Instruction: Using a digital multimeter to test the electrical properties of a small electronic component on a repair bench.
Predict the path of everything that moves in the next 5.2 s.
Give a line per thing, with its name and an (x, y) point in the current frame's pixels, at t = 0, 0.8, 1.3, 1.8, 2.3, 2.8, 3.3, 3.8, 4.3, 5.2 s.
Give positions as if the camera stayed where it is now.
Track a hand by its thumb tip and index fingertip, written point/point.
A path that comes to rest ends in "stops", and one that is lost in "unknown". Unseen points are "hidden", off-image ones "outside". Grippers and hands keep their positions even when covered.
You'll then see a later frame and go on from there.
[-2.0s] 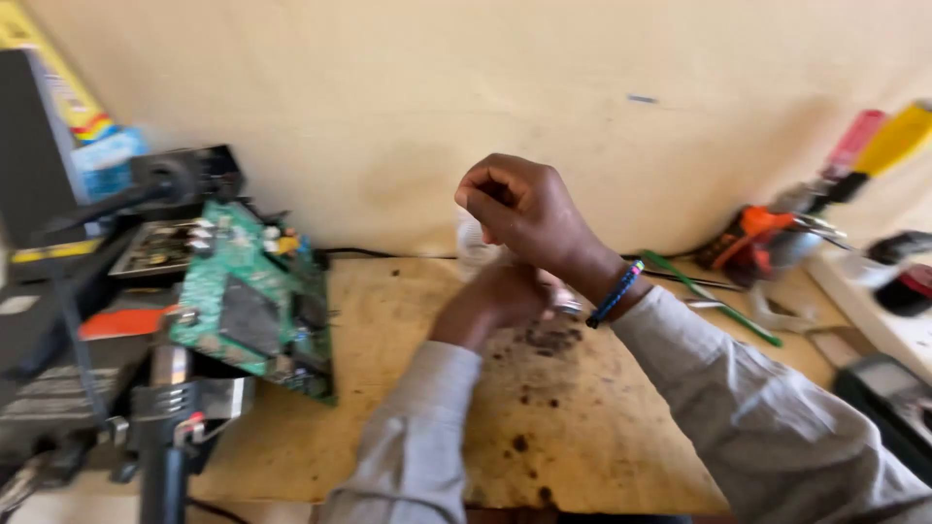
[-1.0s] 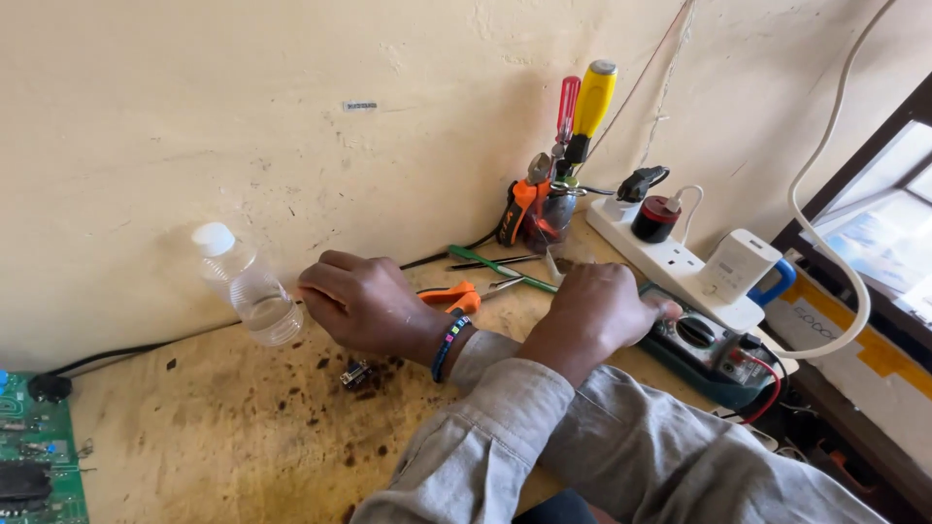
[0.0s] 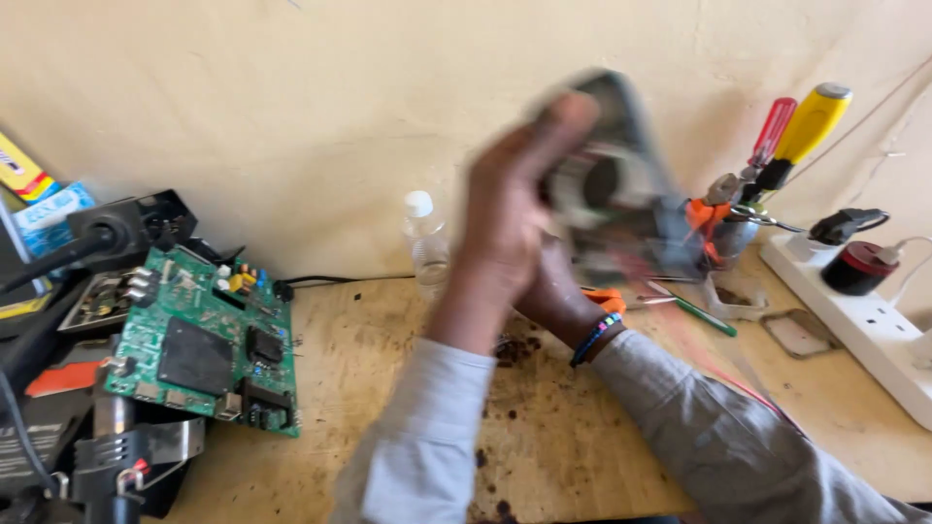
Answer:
teal digital multimeter: (619, 186) (401, 301) (428, 323) stops
clear plastic bottle with white cap: (428, 245) (442, 219) (474, 243) (864, 152) (888, 211) (849, 206) (830, 215) (829, 220) (811, 236) (811, 236)
red test probe with lead: (735, 386) (636, 337) (778, 380) stops
black test probe with lead: hidden (850, 443) outside stops
left hand: (592, 129)/(604, 128) (391, 226)/(399, 258) (482, 283)/(455, 234) (809, 221)/(755, 148) (813, 232)/(830, 173) (823, 258)/(893, 180) (809, 281)/(861, 243) (810, 290)/(841, 258) (800, 282)/(795, 269) (794, 298)/(785, 291)
right hand: (517, 247)/(532, 246) (430, 249)/(461, 203) (440, 260)/(459, 202) (459, 274)/(458, 278) (499, 266)/(492, 267) (517, 259)/(504, 261) (515, 261)/(504, 264) (513, 266)/(501, 265) (509, 271)/(497, 270) (510, 277)/(502, 280)

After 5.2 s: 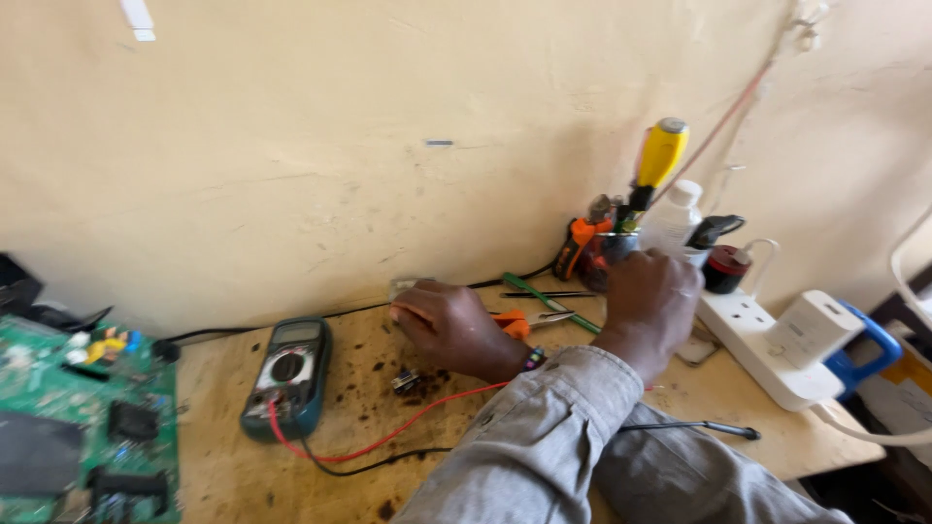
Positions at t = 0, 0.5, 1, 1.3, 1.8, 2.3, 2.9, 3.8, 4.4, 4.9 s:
teal digital multimeter: (288, 377) (288, 377) (288, 377) (288, 377) (288, 377) (288, 377) (297, 375) (284, 324) (277, 323) (285, 316)
red test probe with lead: (466, 392) (466, 392) (544, 265) (453, 237) (398, 240) (259, 224) (273, 294) (243, 295) (237, 293) (230, 297)
black test probe with lead: (731, 429) (731, 429) (530, 299) (466, 266) (341, 255) (398, 260) (268, 369) (267, 364) (249, 376) (254, 338)
left hand: (672, 291)/(665, 285) (490, 281)/(503, 269) (440, 270)/(458, 273) (342, 239)/(365, 230) (320, 247)/(382, 238) (248, 225)/(265, 211) (280, 298)/(269, 303) (270, 257)/(246, 261) (275, 259)/(247, 257) (268, 264)/(234, 267)
right hand: (403, 306)/(395, 310) (467, 248)/(461, 245) (434, 237)/(424, 239) (516, 179)/(437, 246) (410, 241)/(392, 227) (449, 197)/(424, 192) (323, 343)/(316, 347) (310, 324)/(319, 316) (289, 326)/(316, 316) (298, 291)/(324, 312)

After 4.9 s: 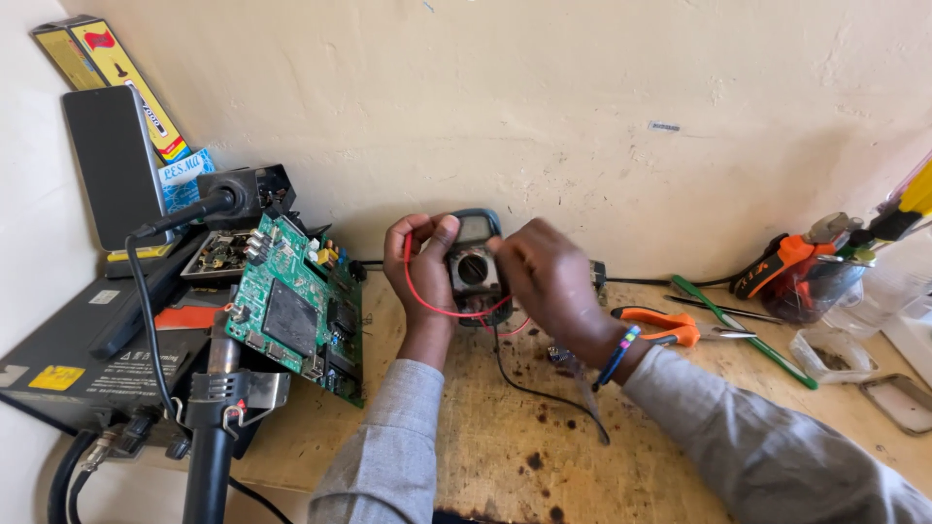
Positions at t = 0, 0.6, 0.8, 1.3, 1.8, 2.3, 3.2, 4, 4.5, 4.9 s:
teal digital multimeter: (475, 268) (442, 264) (446, 266) (459, 276) stops
black test probe with lead: (527, 274) (511, 292) (515, 307) (538, 271) (501, 300) (499, 303) (499, 304) (513, 275) (499, 301) (498, 301)
left hand: (454, 221)/(426, 218) (425, 221)/(424, 214) (407, 216)/(412, 214) (422, 221)/(427, 212) (450, 219)/(438, 219) stops
right hand: (489, 249)/(504, 273) (480, 300)/(469, 267) (475, 314)/(469, 278) (514, 271)/(506, 244) (481, 276)/(472, 275) (471, 277)/(468, 282) (472, 278)/(473, 284) (482, 263)/(482, 271) (469, 279)/(470, 282) (470, 279)/(469, 284)

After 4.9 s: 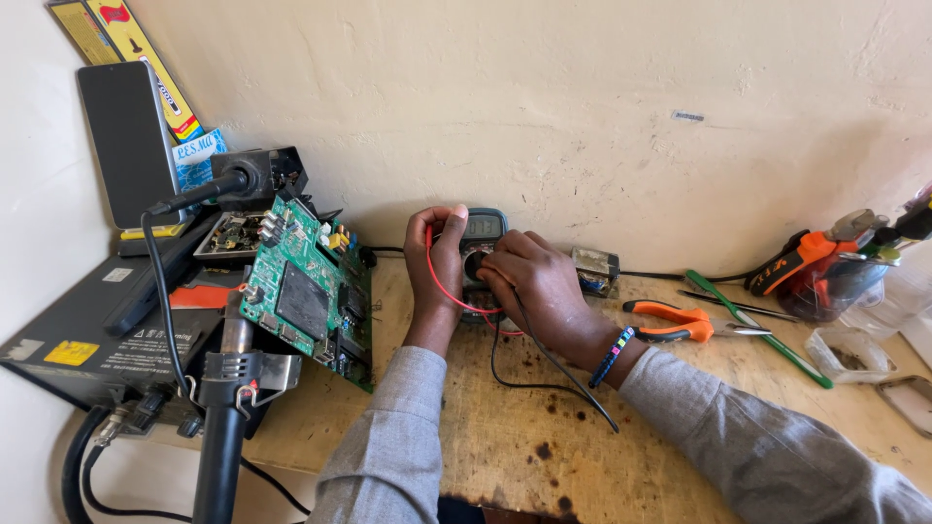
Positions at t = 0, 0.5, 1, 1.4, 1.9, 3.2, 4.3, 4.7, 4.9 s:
teal digital multimeter: (479, 262) (537, 250) stops
red test probe with lead: (430, 236) (414, 245) (551, 244) (556, 237) (577, 241) (497, 196) (501, 201) (559, 258) (565, 267)
black test probe with lead: (510, 288) (550, 260) (623, 225) (657, 205) (616, 240) (591, 320) (614, 286) (635, 233) (640, 226)
small metal and blue electronic component: (571, 341) (571, 341) (571, 341) (571, 341) (571, 341) (571, 335) (590, 291) (623, 240) (626, 235)
left hand: (463, 206)/(452, 211) (423, 198)/(441, 213) (559, 276)/(581, 194) (560, 234)/(577, 215) (576, 257)/(596, 228) (500, 194)/(497, 156) (503, 196)/(501, 167) (590, 242)/(592, 230) (604, 255)/(607, 242)
right hand: (482, 265)/(481, 270) (516, 246)/(514, 246) (632, 228)/(598, 209) (651, 232)/(626, 219) (626, 252)/(613, 226) (572, 329)/(567, 311) (595, 303)/(581, 289) (622, 253)/(621, 232) (627, 247)/(621, 225)

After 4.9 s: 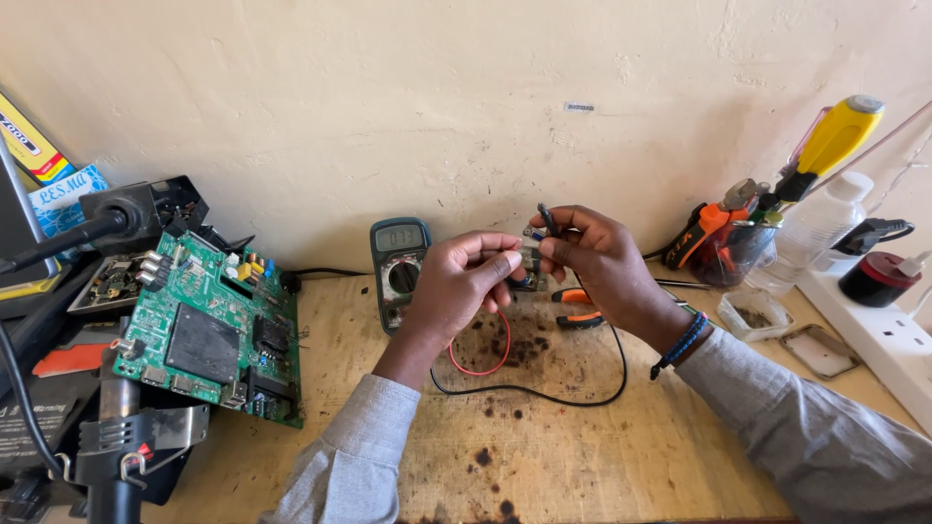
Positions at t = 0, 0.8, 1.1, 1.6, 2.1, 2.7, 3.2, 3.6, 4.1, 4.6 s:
red test probe with lead: (481, 274) (490, 290) (490, 291) (484, 289) (483, 257) (467, 238) stops
black test probe with lead: (550, 223) (542, 229) (541, 231) (541, 229) (527, 237) (549, 239) (548, 243) (545, 240) stops
small metal and blue electronic component: (534, 234) (530, 240) (531, 240) (531, 241) (517, 249) (493, 225) (493, 225) (497, 227) stops
left hand: (516, 257)/(519, 243) (526, 255)/(526, 245) (525, 255)/(523, 245) (519, 258)/(522, 249) (515, 257)/(514, 231) (493, 235)/(487, 214) (491, 235)/(486, 215) (496, 238)/(489, 217) stops
right hand: (541, 245)/(533, 224) (532, 254)/(531, 230) (531, 255)/(531, 231) (534, 254)/(531, 233) (528, 264)/(517, 247) (554, 227)/(536, 219) (535, 247)/(529, 236) stops

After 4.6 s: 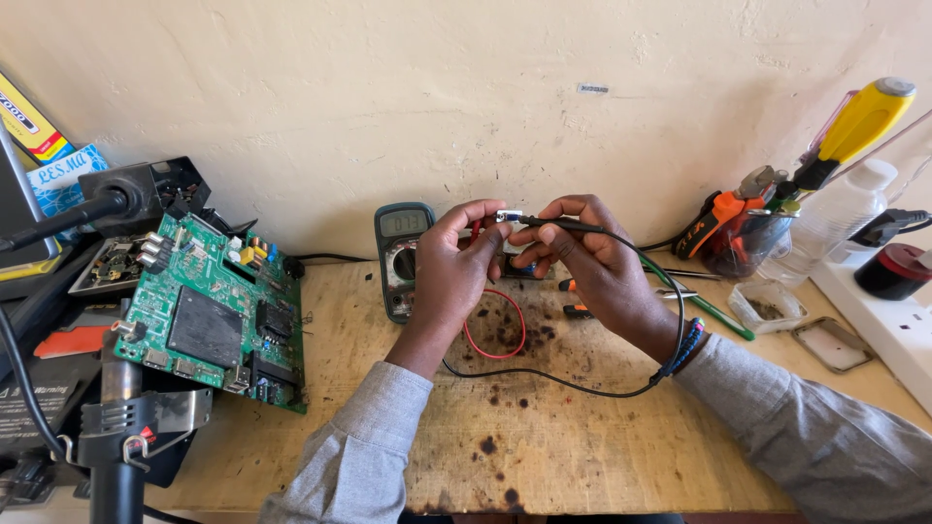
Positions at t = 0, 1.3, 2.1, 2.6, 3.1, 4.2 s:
red test probe with lead: (476, 230) (481, 252) (480, 251) (475, 236) (492, 232) (528, 255)
black test probe with lead: (553, 223) (568, 215) (586, 211) (602, 197) (603, 198) (597, 205)
small metal and blue electronic component: (508, 215) (526, 238) (529, 233) (546, 216) stops
left hand: (505, 227)/(501, 202) (519, 242)/(519, 221) (518, 242)/(518, 221) (468, 218)/(487, 199) (510, 251)/(502, 177) (539, 248)/(526, 246)
right hand: (549, 228)/(541, 218) (540, 235)/(534, 224) (540, 231)/(537, 223) (565, 208)/(561, 205) (566, 208)/(560, 203) (559, 214)/(558, 208)

